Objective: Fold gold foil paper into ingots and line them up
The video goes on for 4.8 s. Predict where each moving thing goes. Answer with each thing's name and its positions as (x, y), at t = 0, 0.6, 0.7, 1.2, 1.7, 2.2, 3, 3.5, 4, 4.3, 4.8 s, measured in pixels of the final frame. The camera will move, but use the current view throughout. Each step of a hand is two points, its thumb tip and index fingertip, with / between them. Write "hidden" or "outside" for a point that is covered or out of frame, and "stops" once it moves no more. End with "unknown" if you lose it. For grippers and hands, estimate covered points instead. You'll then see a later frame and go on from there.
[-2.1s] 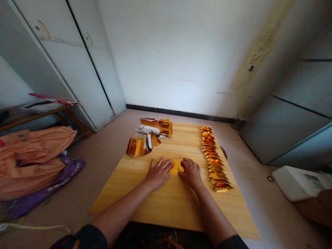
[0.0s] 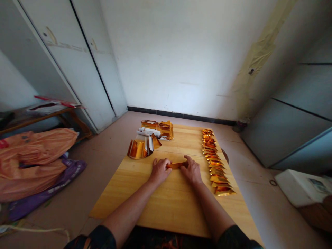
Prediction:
left hand: (169, 168)/(171, 166) (170, 164)/(172, 165) (170, 164)/(171, 164) (169, 166)/(173, 160) (174, 169)/(173, 172) (170, 173)/(173, 173) (172, 169)/(174, 169) (171, 168)/(173, 166) (172, 167)/(174, 167) (173, 171)/(173, 174) (170, 168)/(174, 168)
right hand: (183, 166)/(184, 157) (185, 163)/(183, 161) (185, 164)/(183, 161) (183, 165)/(182, 165) (181, 167)/(179, 170) (180, 169)/(181, 168) (186, 165)/(184, 163) (185, 167)/(181, 164) (186, 168)/(183, 168) (185, 171)/(183, 173) (185, 169)/(182, 170)

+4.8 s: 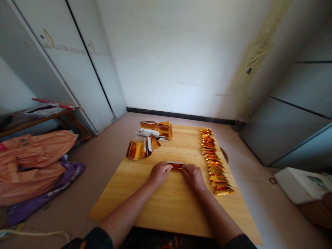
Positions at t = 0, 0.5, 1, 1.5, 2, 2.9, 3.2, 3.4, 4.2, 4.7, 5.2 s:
left hand: (170, 168)/(174, 169) (170, 168)/(171, 168) (169, 168)/(170, 168) (174, 170)/(173, 172) (169, 175)/(172, 175) (169, 176)/(174, 175) (169, 175)/(173, 173) (169, 176)/(173, 174) (168, 170)/(171, 170) (169, 174)/(170, 177) (167, 173)/(168, 173)
right hand: (184, 169)/(181, 170) (185, 169)/(182, 169) (185, 169)/(183, 170) (182, 169)/(180, 169) (176, 170)/(181, 170) (187, 166)/(184, 163) (175, 167)/(180, 157) (180, 167)/(183, 158) (184, 171)/(180, 171) (186, 170)/(183, 165) (185, 171)/(181, 167)

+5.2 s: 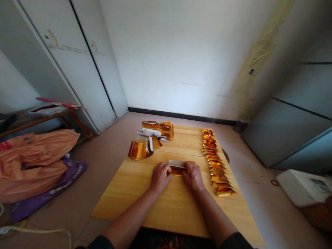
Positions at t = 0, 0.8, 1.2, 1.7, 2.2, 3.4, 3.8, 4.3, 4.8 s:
gold foil paper sheet: (177, 168) (178, 169) (177, 170) (177, 171) (178, 174) (181, 175) (180, 175) (176, 174) (172, 173)
left hand: (169, 173)/(170, 173) (166, 174)/(172, 171) (165, 177)/(172, 175) (173, 174)/(172, 178) (172, 173)/(171, 177) (174, 175)/(177, 174) (172, 175)/(175, 174) (170, 178)/(168, 182) (170, 179)/(169, 182)
right hand: (186, 171)/(182, 167) (187, 177)/(182, 174) (184, 183)/(182, 179) (183, 175)/(181, 175) (185, 173)/(180, 164) (189, 175)/(190, 178) (188, 175)/(184, 171) (178, 185)/(177, 175) (171, 181)/(171, 170)

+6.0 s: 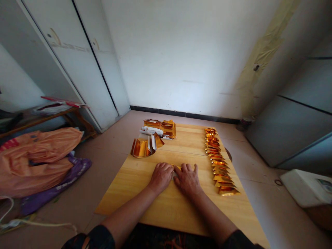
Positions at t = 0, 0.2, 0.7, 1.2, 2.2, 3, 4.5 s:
gold foil paper sheet: (175, 172) (175, 172) (175, 173) (180, 174) (182, 173) (180, 172) (177, 171)
left hand: (172, 172)/(174, 170) (171, 173)/(175, 170) (172, 171)/(174, 171) (172, 173)/(178, 171) (180, 183)/(181, 175) (177, 176)/(177, 177) (176, 179)/(179, 180)
right hand: (175, 175)/(174, 167) (175, 176)/(174, 167) (177, 174)/(176, 168) (191, 178)/(188, 170) (187, 179)/(184, 177) (184, 177)/(182, 178) (184, 174)/(183, 175)

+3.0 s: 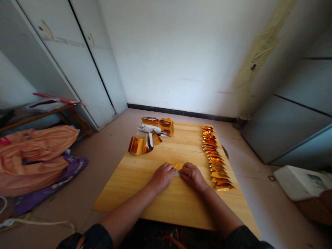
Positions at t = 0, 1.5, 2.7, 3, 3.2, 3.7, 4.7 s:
left hand: (174, 173)/(175, 174) (173, 176)/(176, 176) (174, 178)/(177, 176) (174, 176)/(175, 177) (172, 173)/(173, 174) (172, 170)/(173, 173) (170, 179)/(174, 176)
right hand: (182, 174)/(180, 174) (181, 171)/(180, 172) (183, 170)/(180, 169) (182, 168)/(178, 167) (180, 171)/(178, 173) (178, 174)/(175, 173) (177, 176)/(176, 175)

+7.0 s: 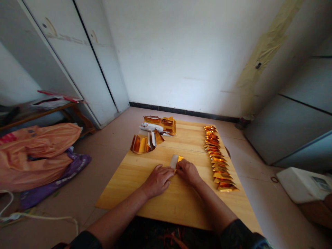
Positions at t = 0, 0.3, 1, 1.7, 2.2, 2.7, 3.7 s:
left hand: (168, 181)/(175, 176) (169, 181)/(177, 176) (172, 180)/(177, 176) (171, 180)/(177, 177) (172, 180)/(176, 178) (168, 169)/(169, 171) (171, 171)/(171, 172)

